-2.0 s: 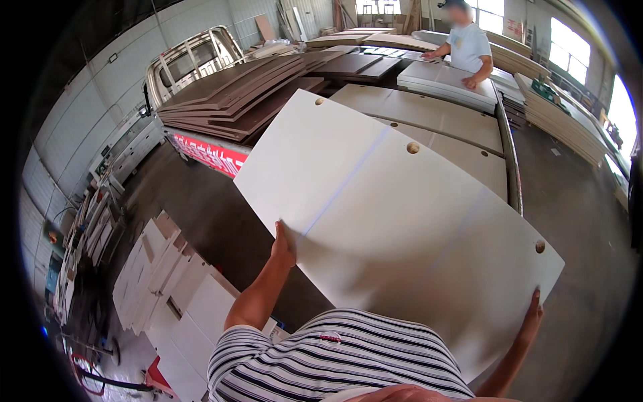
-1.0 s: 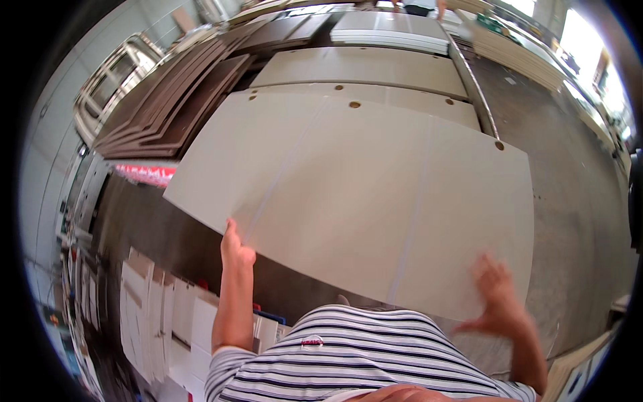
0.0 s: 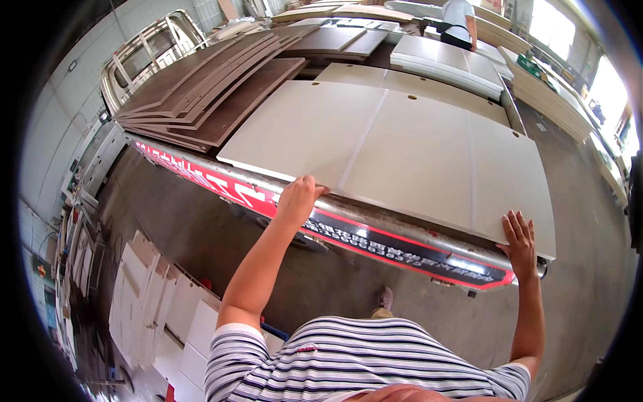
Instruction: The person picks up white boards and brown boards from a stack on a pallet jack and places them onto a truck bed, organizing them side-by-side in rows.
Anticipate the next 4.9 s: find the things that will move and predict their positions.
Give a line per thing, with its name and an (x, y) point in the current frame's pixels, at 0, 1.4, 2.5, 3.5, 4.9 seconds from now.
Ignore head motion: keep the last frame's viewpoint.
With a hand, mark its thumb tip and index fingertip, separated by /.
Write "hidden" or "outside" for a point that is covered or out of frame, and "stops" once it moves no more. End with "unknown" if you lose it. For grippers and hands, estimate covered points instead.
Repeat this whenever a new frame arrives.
strapped white board bundle: (407, 151) (409, 97) hidden hidden (413, 89)
strapped white board bundle: (199, 347) (199, 347) (199, 347) (209, 378) (225, 342)
left hand: (324, 189)/(309, 189) (376, 117)/(369, 112) (316, 374)/(310, 372) (279, 373)/(287, 364) (258, 390)/(260, 376)
right hand: (502, 249)/(506, 218) (479, 140)/(488, 132) (281, 307)/(285, 306) (262, 324)/(265, 324) (325, 282)/(315, 255)

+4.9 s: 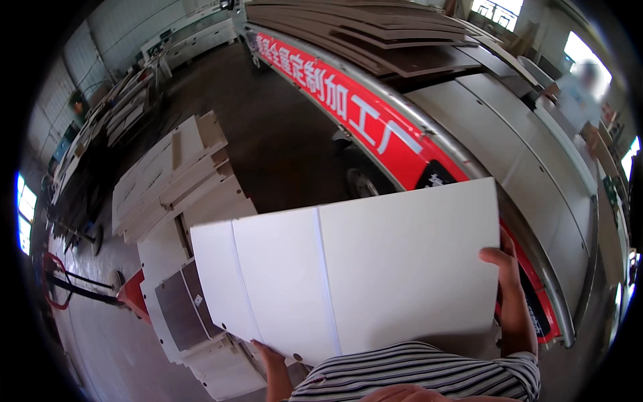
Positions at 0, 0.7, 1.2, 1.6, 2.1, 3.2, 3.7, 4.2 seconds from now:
strapped white board bundle: (321, 276) (569, 278) (555, 260) (552, 250) (571, 227) (543, 182) (543, 186) (387, 66)
left hand: (250, 338)/(261, 324) (375, 235)/(385, 233) (395, 199)/(392, 213) (396, 194)/(407, 200) (445, 170)/(446, 179) (456, 140)/(462, 133) (464, 138)/(459, 137) (469, 182)/(465, 173)
right hand: (486, 254)/(478, 226) (574, 363)/(569, 352) (562, 358)/(553, 349) (521, 399)/(515, 390) (576, 336)/(568, 336) (562, 285)/(568, 275) (567, 296)/(568, 304) (565, 286)/(565, 286)

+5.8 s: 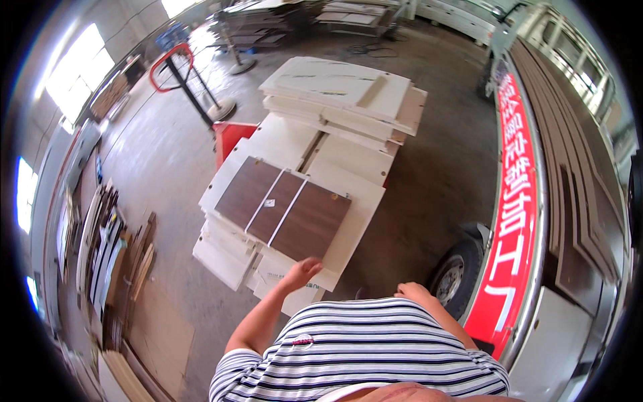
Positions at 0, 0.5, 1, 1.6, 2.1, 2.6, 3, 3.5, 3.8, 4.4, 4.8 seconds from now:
small white board with printed logos: (327, 80) (327, 80) (327, 80) (329, 83) (338, 117) (307, 190) (300, 209) (307, 176) stops
strapped white board bundle: (387, 98) (387, 98) (387, 98) (387, 98) (387, 98) (387, 98) (387, 98) (343, 85) (346, 85) (356, 126) (374, 125)
right hand: (395, 296)/(400, 294) (370, 278)/(374, 277) (375, 171)/(378, 177) (356, 110)/(352, 114) (402, 142)/(394, 144) (365, 199)/(359, 200) (386, 158)/(386, 159) (395, 129)/(397, 133) (386, 128)/(386, 133) (443, 145)/(439, 154) (467, 163)/(462, 170)

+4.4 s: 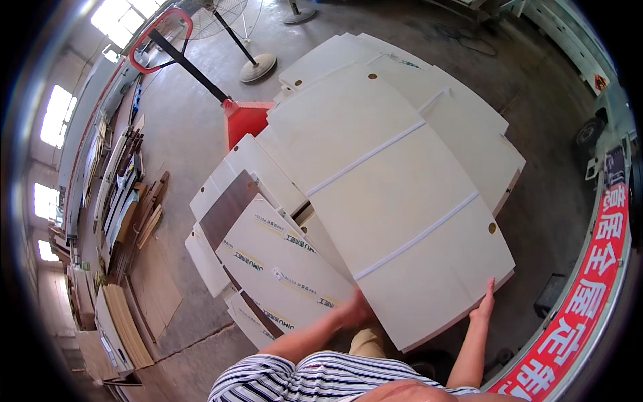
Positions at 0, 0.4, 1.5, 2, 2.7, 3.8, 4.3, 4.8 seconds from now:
strapped white board bundle: (387, 196) (400, 239) outside outside hidden hidden hidden hidden
left hand: (355, 281)/(373, 284) (299, 190)/(311, 195) (255, 356)/(283, 358) outside outside outside outside unknown
right hand: (494, 280)/(484, 277) (498, 334)/(491, 327) unknown

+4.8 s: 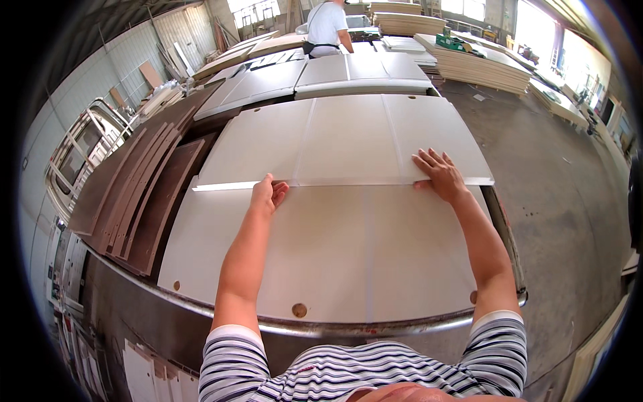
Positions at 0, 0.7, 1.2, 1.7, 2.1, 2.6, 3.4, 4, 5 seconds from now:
strapped white board bundle: (342, 139) (345, 124) (338, 124) (335, 124) (342, 122) (348, 123) (346, 119) (340, 122) (345, 121)
left hand: (269, 175)/(279, 181) (288, 153)/(285, 158) (293, 153)/(286, 149) (312, 156)/(306, 155) (272, 154)/(263, 149) (226, 153)/(220, 159) (229, 156)/(221, 161) (220, 158)/(213, 161) (238, 172)/(236, 170)
right hand: (418, 186)/(416, 156) (410, 135)/(417, 121) (441, 136)/(454, 134) (447, 130)/(458, 123) (456, 134)/(464, 130) (470, 137)/(477, 133) (473, 135)/(480, 131) (466, 135)/(476, 133) (449, 138)/(462, 134)

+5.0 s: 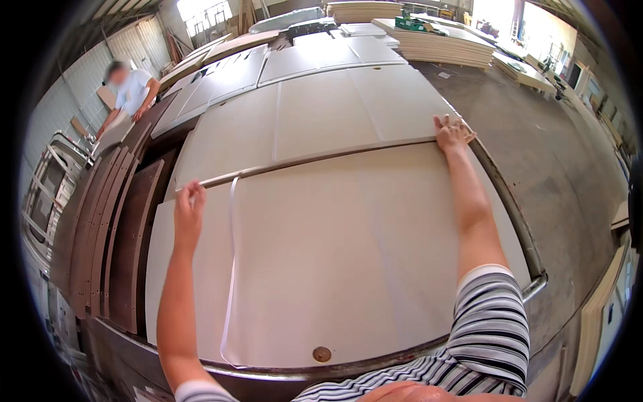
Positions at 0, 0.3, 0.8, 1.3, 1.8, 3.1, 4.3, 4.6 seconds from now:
strapped white board bundle: (316, 116) (311, 114) (311, 114) (311, 114) (311, 114) (322, 132) (344, 130) (337, 136)
right hand: (436, 120)/(448, 115) (436, 174)/(437, 149) (565, 323)/(574, 307) (595, 289)/(596, 282) (562, 222)/(559, 217) (402, 66)/(398, 68) (399, 68)/(399, 69) (409, 77)/(395, 66)

